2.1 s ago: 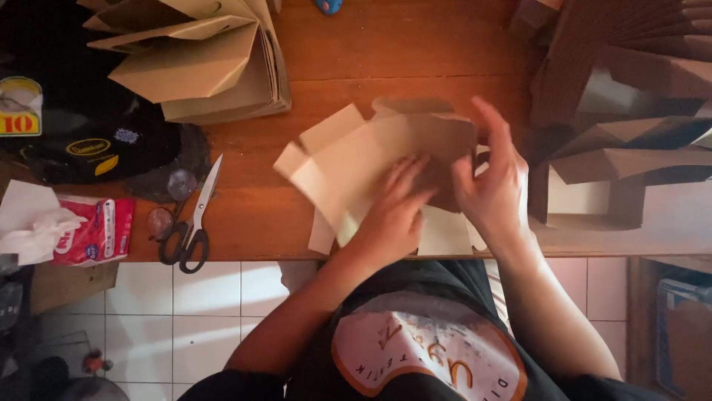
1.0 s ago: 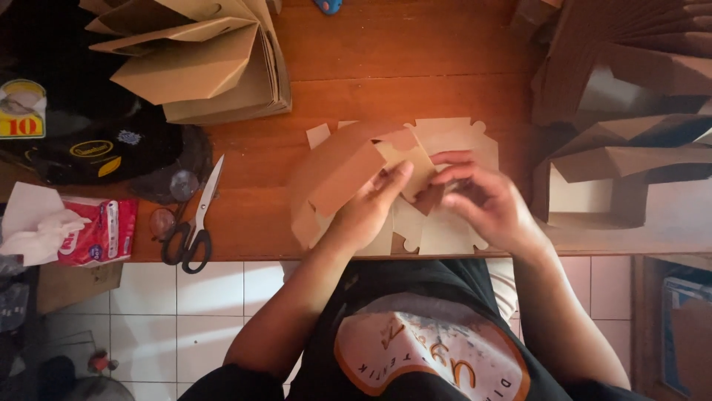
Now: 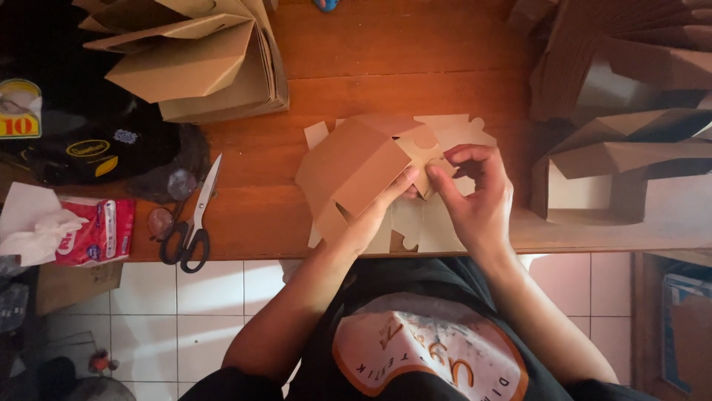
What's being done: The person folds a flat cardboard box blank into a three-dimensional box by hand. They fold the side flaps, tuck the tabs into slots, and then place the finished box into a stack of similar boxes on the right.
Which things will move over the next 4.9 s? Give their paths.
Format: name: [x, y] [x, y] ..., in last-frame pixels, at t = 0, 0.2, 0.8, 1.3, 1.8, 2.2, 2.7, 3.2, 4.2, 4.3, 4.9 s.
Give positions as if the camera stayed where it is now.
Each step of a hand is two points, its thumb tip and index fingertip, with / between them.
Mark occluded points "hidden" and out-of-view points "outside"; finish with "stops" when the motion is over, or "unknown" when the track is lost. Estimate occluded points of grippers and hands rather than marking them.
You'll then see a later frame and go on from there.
folded brown cardboard box: [369, 173] [367, 168] [391, 141] [396, 131] [396, 139] [393, 134] [395, 137] [412, 151] [375, 178] stops
left hand: [413, 167]/[411, 173] [416, 154]/[408, 154] [408, 176]/[408, 162] [398, 163]/[400, 164] [408, 169]/[412, 154] [404, 170]/[411, 152] [409, 168]/[416, 154] [445, 204]/[439, 166] [442, 194]/[430, 183] [437, 191]/[427, 180] [435, 199]/[427, 187]
right hand: [429, 169]/[457, 163] [426, 173]/[441, 162] [437, 169]/[433, 162] [430, 166]/[422, 170] [424, 182]/[419, 178] [415, 187]/[423, 170] [414, 180]/[417, 172] [460, 159]/[475, 158] [457, 175]/[459, 171] [454, 176]/[456, 172] [442, 186]/[449, 183]

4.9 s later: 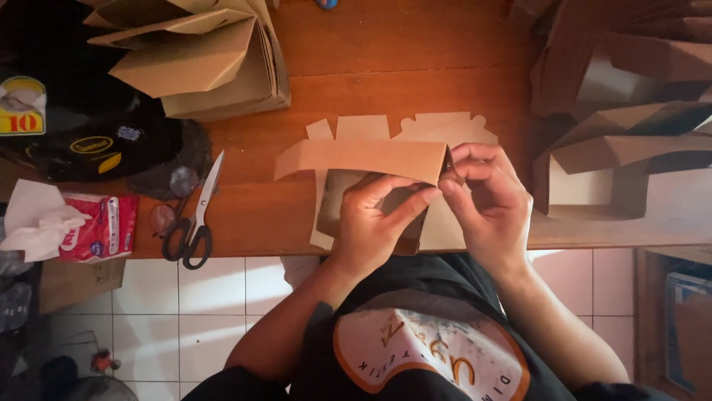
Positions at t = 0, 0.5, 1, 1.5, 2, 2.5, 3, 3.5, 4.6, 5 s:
folded brown cardboard box: [373, 173] [378, 169] [383, 162] [428, 165] [410, 179] [422, 173] [421, 164] [413, 159] [420, 187] [394, 195]
left hand: [434, 193]/[426, 182] [438, 192]/[431, 179] [426, 202]/[416, 148] [408, 205]/[402, 186] [355, 168]/[354, 168] [384, 173]/[382, 158] [407, 174]/[409, 165] [403, 165]/[403, 158] [415, 172]/[404, 146] [342, 162]/[338, 113]
right hand: [441, 180]/[448, 177] [453, 186]/[456, 182] [417, 177]/[436, 159] [502, 130]/[511, 129] [485, 145]/[492, 144] [423, 166]/[433, 165] [421, 182]/[427, 178] [427, 169]/[424, 157] [411, 175]/[408, 174] [408, 169]/[401, 156]

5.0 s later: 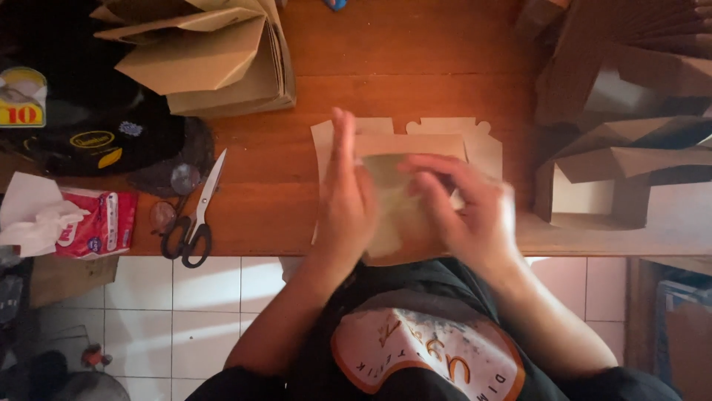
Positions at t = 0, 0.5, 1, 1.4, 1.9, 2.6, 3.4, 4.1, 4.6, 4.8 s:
folded brown cardboard box: [403, 200] [398, 197] [400, 190] [399, 185] [399, 187] [399, 188] [427, 203] [428, 140] [426, 135] [420, 141]
left hand: [351, 165]/[349, 116] [368, 141]/[360, 129] [359, 167]/[361, 134] [368, 171]/[378, 138] [371, 165]/[374, 137] [372, 163]/[376, 124] [374, 205]/[381, 185] [376, 155]/[362, 141] [374, 171]/[363, 145] [366, 169]/[360, 152]
right hand: [419, 176]/[412, 162] [456, 149]/[453, 138] [446, 163]/[447, 139] [426, 172]/[422, 138] [427, 162]/[427, 138] [420, 150]/[421, 114] [470, 201]/[461, 182] [458, 152]/[474, 148] [463, 149]/[478, 130] [460, 149]/[469, 134]

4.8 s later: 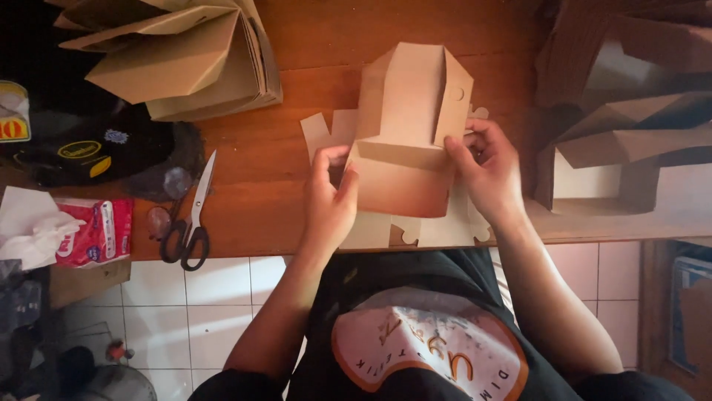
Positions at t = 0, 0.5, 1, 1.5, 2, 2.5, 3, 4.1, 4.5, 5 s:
folded brown cardboard box: [409, 134] [423, 170] [630, 212] [668, 144] [642, 159] [646, 166] [673, 166] [634, 158] [634, 178] [634, 178]
flat die-cut cardboard blank: [400, 184] [400, 184] [400, 184] [400, 184] [400, 184] [400, 184] [400, 184] [400, 184] [400, 184] [440, 172]
left hand: [354, 166]/[347, 148] [375, 179]/[376, 178] [571, 211]/[536, 216] [621, 142]/[593, 132] [610, 141]/[592, 139] [629, 172]/[601, 154] [636, 195]/[656, 157] [591, 178]/[586, 131] [468, 183]/[484, 185] [366, 242]/[371, 210]
right hand: [452, 140]/[461, 123] [468, 157]/[473, 147] outside/[702, 232] outside [700, 181]/outside [675, 179]/[676, 161] outside [687, 159]/[693, 147] [616, 198]/[620, 188] [392, 245]/[391, 204]

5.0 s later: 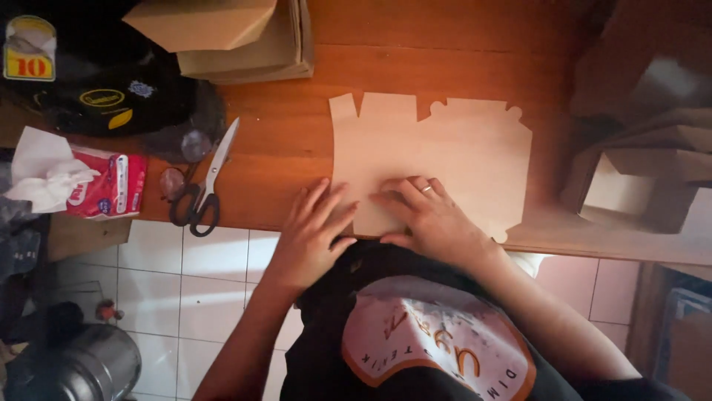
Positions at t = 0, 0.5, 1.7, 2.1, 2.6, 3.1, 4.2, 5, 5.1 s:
flat die-cut cardboard blank: [428, 167] [404, 162] [402, 165] [399, 166] [404, 165] [405, 165] [407, 173] stops
left hand: [355, 239]/[358, 207] [344, 216]/[345, 216] [328, 255]/[326, 216] [318, 231]/[318, 224] [329, 208]/[301, 172] [337, 211]/[334, 178] [339, 142]/[308, 103] [342, 133]/[328, 101] [339, 134]/[332, 126]
right hand: [379, 240]/[377, 200] [374, 222]/[369, 214] [374, 216]/[379, 164] [368, 216]/[350, 201] [364, 225]/[363, 216] [362, 227]/[360, 212] [366, 229]/[355, 208] [365, 228]/[356, 209] [368, 221]/[357, 208]

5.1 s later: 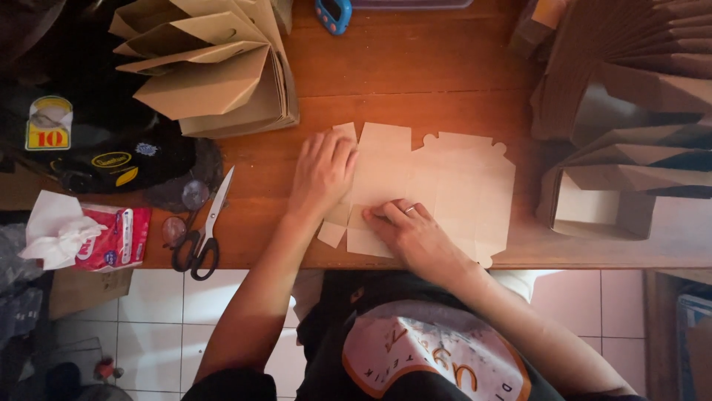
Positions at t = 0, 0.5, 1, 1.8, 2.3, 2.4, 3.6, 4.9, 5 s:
left hand: [358, 154]/[352, 147] [375, 168]/[358, 142] [380, 170]/[356, 149] [367, 142]/[358, 116] [362, 158]/[368, 151] [368, 165]/[374, 154] [389, 167]/[388, 170] [411, 187]/[411, 165] [414, 187]/[425, 158]
right hand: [379, 235]/[370, 223] [375, 234]/[373, 226] [386, 235]/[380, 226] [399, 177]/[399, 133] [398, 178]/[401, 148] [399, 178]/[398, 157] [420, 167]/[437, 142] [460, 152]/[465, 129] [456, 157]/[463, 134]

